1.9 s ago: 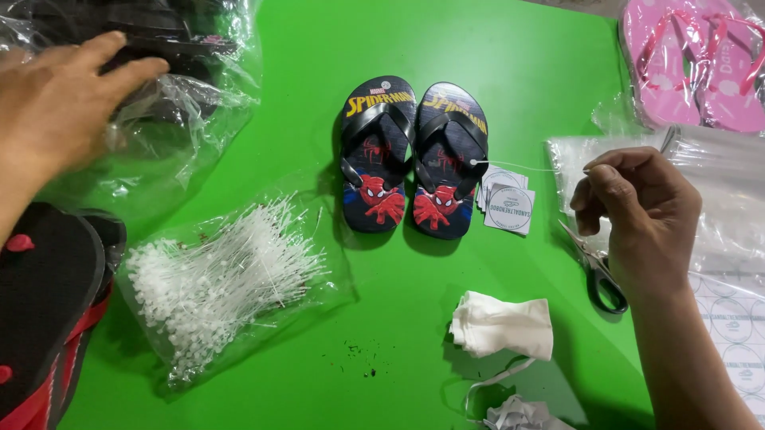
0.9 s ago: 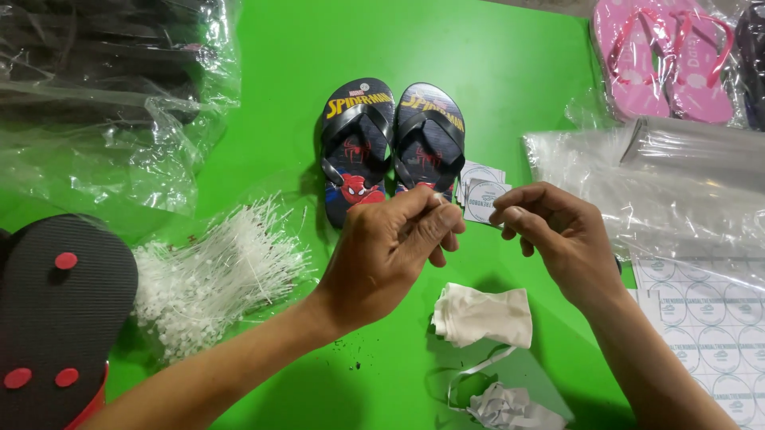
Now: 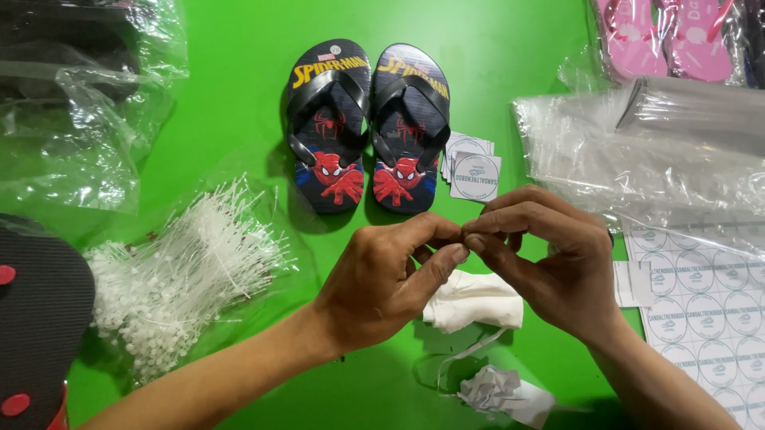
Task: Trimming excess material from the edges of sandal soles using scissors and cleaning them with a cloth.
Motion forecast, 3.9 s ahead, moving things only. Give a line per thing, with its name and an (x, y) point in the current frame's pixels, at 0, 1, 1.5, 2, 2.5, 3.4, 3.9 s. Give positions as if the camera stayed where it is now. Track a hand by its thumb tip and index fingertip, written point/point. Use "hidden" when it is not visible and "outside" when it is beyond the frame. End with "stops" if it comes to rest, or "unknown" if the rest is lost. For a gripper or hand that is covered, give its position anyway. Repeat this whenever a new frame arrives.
white plastic loop tag fastener: (464, 239) (382, 251) (381, 263) (399, 304) (384, 296) (385, 277) (331, 341)
black-handled scissors: hidden (562, 247) (484, 224) (429, 268) (428, 272) stops
left hand: (463, 254)/(463, 246) (382, 247)/(383, 252) (382, 249)/(377, 264) (396, 264)/(402, 269) (395, 273)/(405, 274) (391, 274)/(402, 287) (378, 269)/(384, 295)
right hand: (468, 242)/(468, 234) (589, 292)/(568, 235) (452, 272)/(450, 222) (409, 289)/(422, 245) (402, 294)/(417, 245) (411, 282)/(426, 247) (410, 286)/(424, 251)

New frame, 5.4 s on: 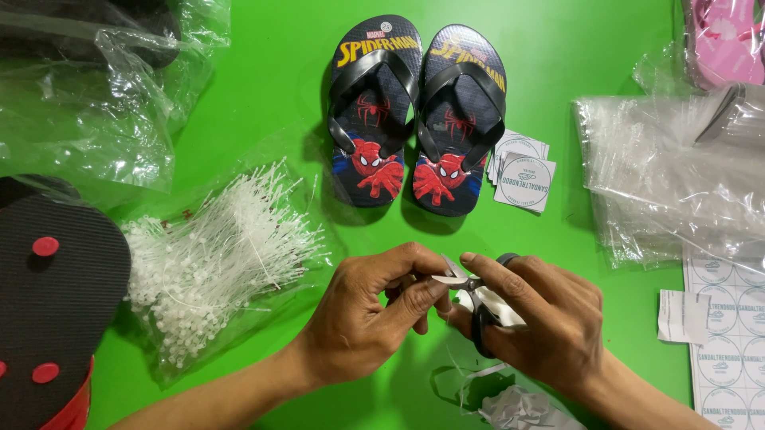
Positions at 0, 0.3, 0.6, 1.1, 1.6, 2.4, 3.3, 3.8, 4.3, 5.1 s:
white plastic loop tag fastener: (440, 320) (451, 320) (459, 320) (459, 321) (421, 312) (427, 310) (423, 309) (420, 307) (433, 314) (453, 284)
black-handled scissors: (471, 284) (470, 284) (469, 286) (468, 286) (490, 284) (500, 293) (470, 285) (505, 290) (490, 319) (506, 312)
left hand: (444, 285)/(455, 285) (445, 290)/(452, 287) (446, 292)/(450, 289) (446, 293)/(454, 285) (432, 284)/(433, 294) (443, 292)/(429, 303) (440, 296)/(433, 306) (434, 302)/(417, 310) (437, 320)/(426, 329) (458, 300)/(461, 296)
right hand: (446, 302)/(469, 261) (444, 301)/(469, 261) (448, 300)/(470, 263) (454, 299)/(472, 266) (453, 310)/(476, 263) (459, 302)/(469, 270) (455, 290)/(468, 263) (461, 304)/(474, 266) (449, 314)/(463, 297) (466, 311)/(480, 289)

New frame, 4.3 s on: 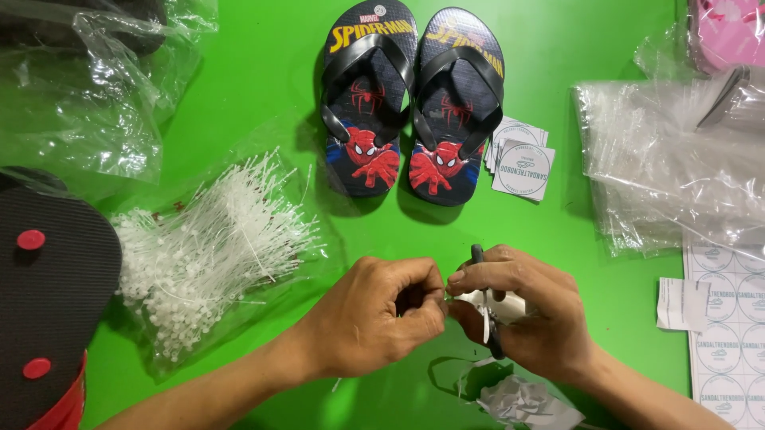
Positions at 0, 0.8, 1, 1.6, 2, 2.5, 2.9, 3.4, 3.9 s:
white plastic loop tag fastener: (430, 306) (450, 276) (450, 260) (399, 178) (355, 163) (385, 226) (310, 179) (359, 168) (423, 217)
black-handled scissors: (488, 311) (501, 303) (501, 307) (467, 278) (464, 273) (454, 282) (451, 283) (453, 293) (451, 307)
left hand: (434, 312)/(423, 321) (455, 292)/(458, 287) (451, 293)/(454, 290) (418, 253)/(420, 256) (393, 236)/(396, 237) (412, 288)/(421, 284) (375, 241)/(382, 242) (394, 235)/(390, 244) (439, 281)/(435, 285)
right hand: (446, 305)/(460, 288) (463, 302)/(477, 280) (456, 305)/(475, 281) (444, 298)/(461, 268) (445, 289)/(461, 264) (447, 287)/(456, 269) (462, 286)/(455, 265) (481, 335)/(464, 280) (469, 330)/(473, 296)

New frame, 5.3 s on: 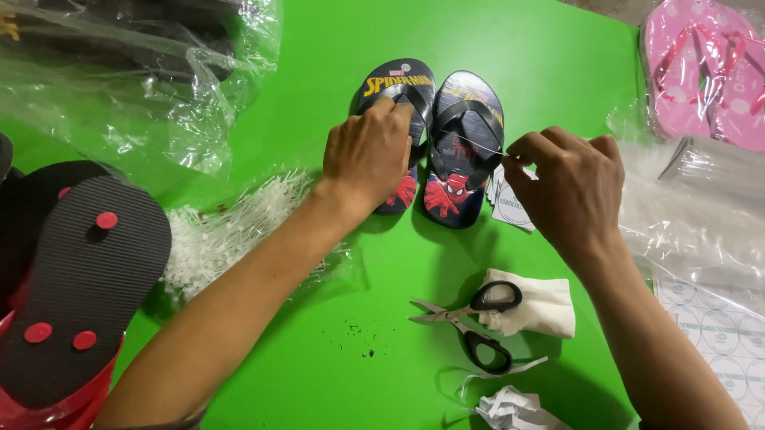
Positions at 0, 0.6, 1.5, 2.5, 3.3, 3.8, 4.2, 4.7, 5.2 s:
white plastic loop tag fastener: (480, 147) (459, 144) (465, 147) (460, 131) (443, 141) (451, 151) (454, 143) (456, 134) (455, 133)
left hand: (397, 129)/(405, 125) (397, 146)/(405, 125) (399, 138)/(401, 132) (441, 124)/(447, 122) (430, 138)/(442, 123) (452, 135)/(465, 105) (444, 145)/(467, 109) (448, 131)/(450, 127) (449, 130)/(446, 135)
right hand: (511, 150)/(516, 160) (481, 153)/(484, 146) (483, 155)/(488, 149) (469, 140)/(472, 137) (453, 147)/(454, 140) (455, 146)/(454, 144) (462, 145)/(459, 141) (474, 132)/(470, 132) (466, 137)/(466, 132)

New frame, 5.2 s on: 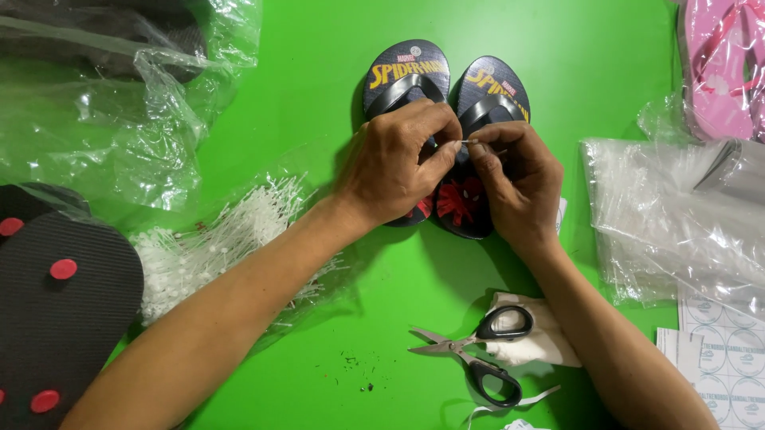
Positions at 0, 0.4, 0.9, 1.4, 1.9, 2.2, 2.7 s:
right hand: (477, 144)/(477, 139) (475, 144)/(476, 140) (472, 147)/(470, 146) (472, 148)/(471, 145) (464, 151)/(464, 146) (462, 153)/(461, 149) (469, 152)/(469, 146)

